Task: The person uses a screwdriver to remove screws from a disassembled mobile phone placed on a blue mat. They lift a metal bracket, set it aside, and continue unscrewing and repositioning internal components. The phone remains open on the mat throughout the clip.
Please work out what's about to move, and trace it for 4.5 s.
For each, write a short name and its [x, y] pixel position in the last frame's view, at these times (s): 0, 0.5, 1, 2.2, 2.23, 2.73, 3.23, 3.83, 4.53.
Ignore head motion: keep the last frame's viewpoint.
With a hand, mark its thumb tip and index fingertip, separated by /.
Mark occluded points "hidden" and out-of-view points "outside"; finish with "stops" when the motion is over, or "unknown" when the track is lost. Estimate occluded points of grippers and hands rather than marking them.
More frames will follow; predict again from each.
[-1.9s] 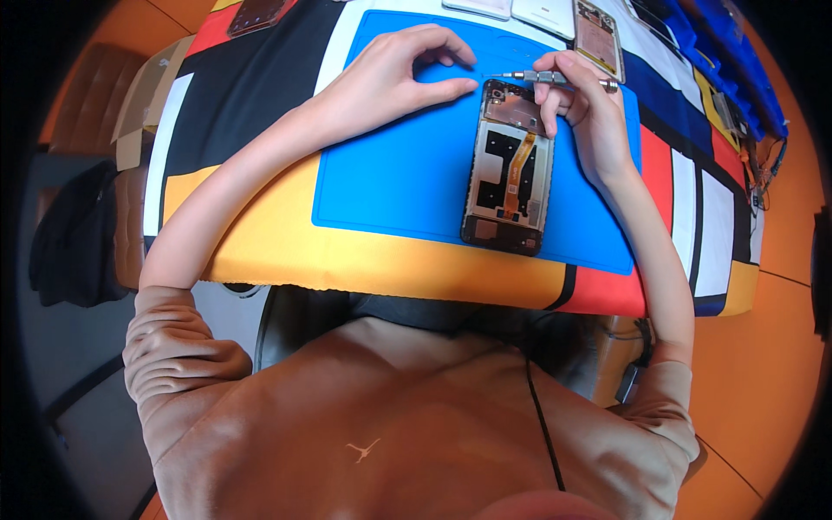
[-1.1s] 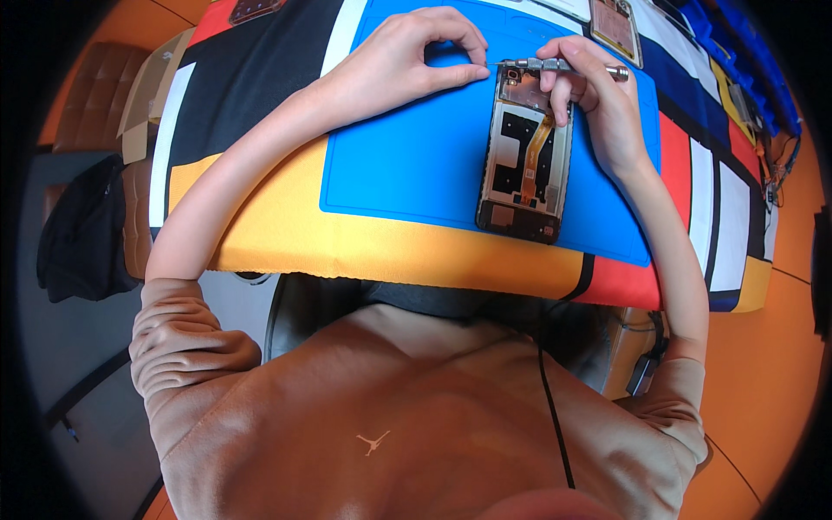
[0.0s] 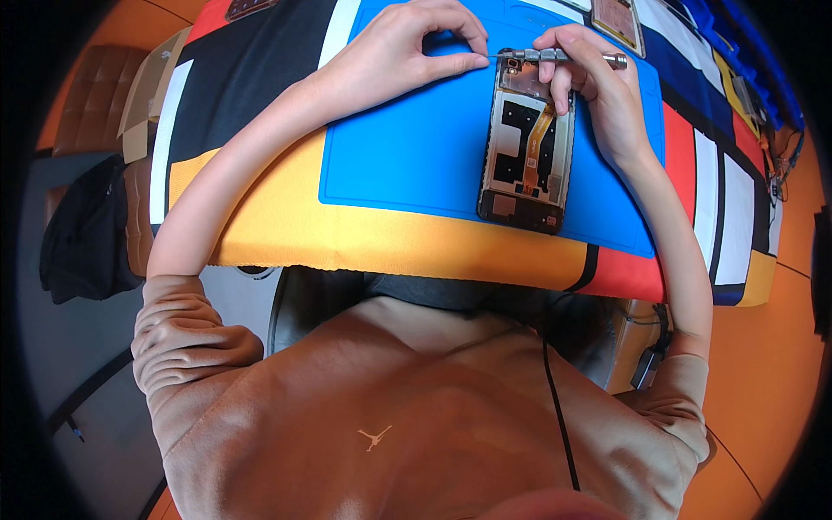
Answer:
silver precision screwdriver: [559, 56] [557, 55] [629, 22] [594, 36] [594, 36] [604, 38] [606, 36] [577, 47] [571, 49]
left hand: [477, 69]/[471, 55] [479, 68]/[473, 55] [476, 55]/[480, 8] [468, 58]/[480, 23] stops
right hand: [572, 37]/[534, 48] [570, 39]/[532, 44] [596, 12]/[586, 7] [583, 32]/[577, 44] [583, 32]/[577, 44] [577, 40]/[583, 8] [585, 39]/outside [550, 50]/[598, 1] [542, 57]/[591, 6]

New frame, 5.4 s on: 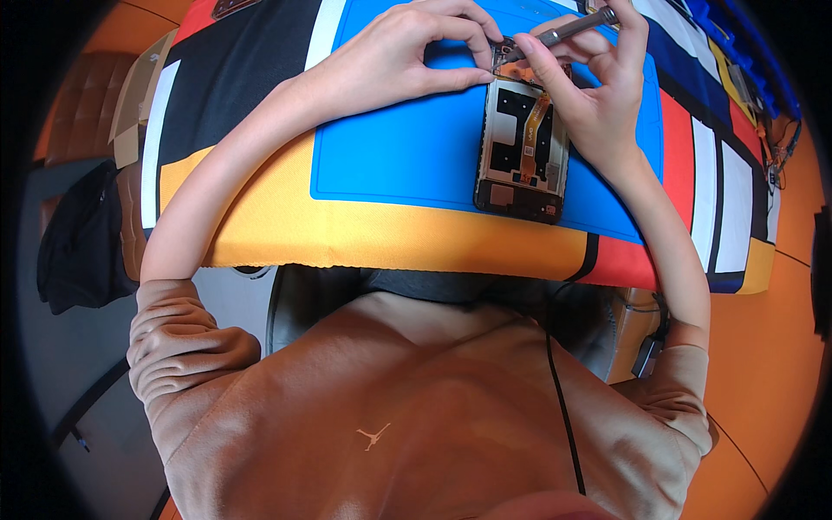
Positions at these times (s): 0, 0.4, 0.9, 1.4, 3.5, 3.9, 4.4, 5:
silver precision screwdriver: [562, 34] [622, 24] [614, 29] [612, 28] [599, 21] [599, 20] [599, 19] [594, 29]
left hand: [478, 87]/[472, 70] [479, 69]/[494, 13] [464, 64]/[489, 14] stops
right hand: [523, 52]/outside [600, 14]/outside [593, 17]/outside [590, 18]/outside [582, 19]/outside [579, 17]/outside [571, 15]/outside [588, 47]/[587, 34]

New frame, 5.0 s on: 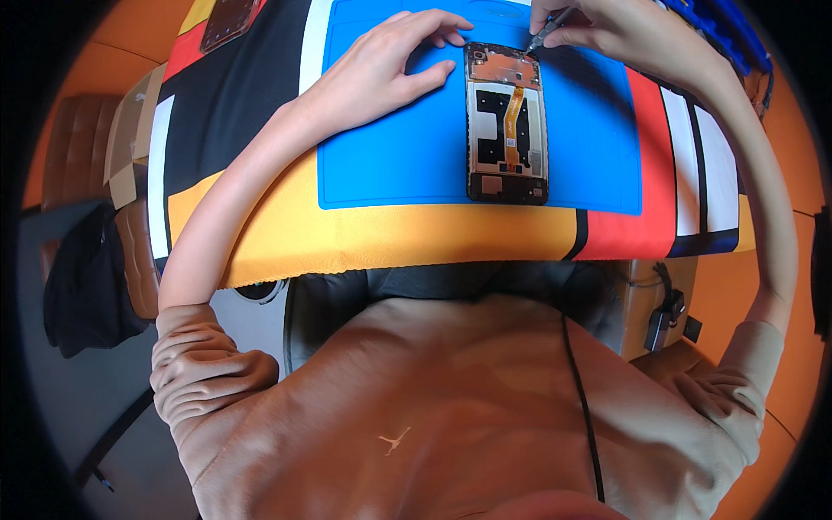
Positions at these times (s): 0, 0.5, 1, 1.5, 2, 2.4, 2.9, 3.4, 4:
silver precision screwdriver: [553, 23] [533, 33] [532, 35] [540, 11] [550, 1] [520, 21] [502, 23] stops
left hand: [446, 72]/[460, 28] [445, 67]/[457, 28] [445, 56]/[450, 29] [446, 54]/[460, 21] [437, 55]/[441, 39] [431, 54]/[436, 39] [434, 54]/[439, 40] [440, 62]/[438, 44] [438, 62]/[430, 49]
right hand: [550, 41]/[547, 29] [538, 27]/[551, 15] [543, 17]/[558, 8] [536, 31]/[534, 20] outside/[520, 9] [513, 11]/[486, 16] [492, 14]/[482, 26] stops

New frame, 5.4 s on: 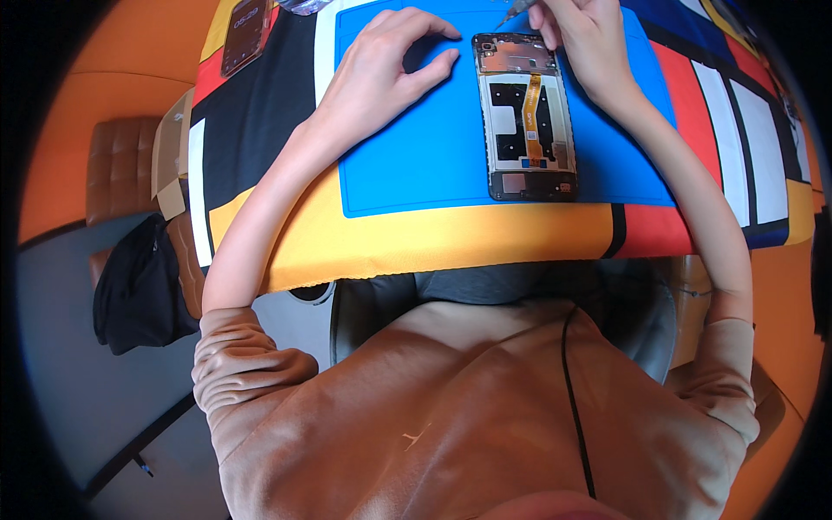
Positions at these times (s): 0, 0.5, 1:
silver precision screwdriver: [519, 8] [539, 9] [531, 16]
right hand: outside outside outside/[534, 6]

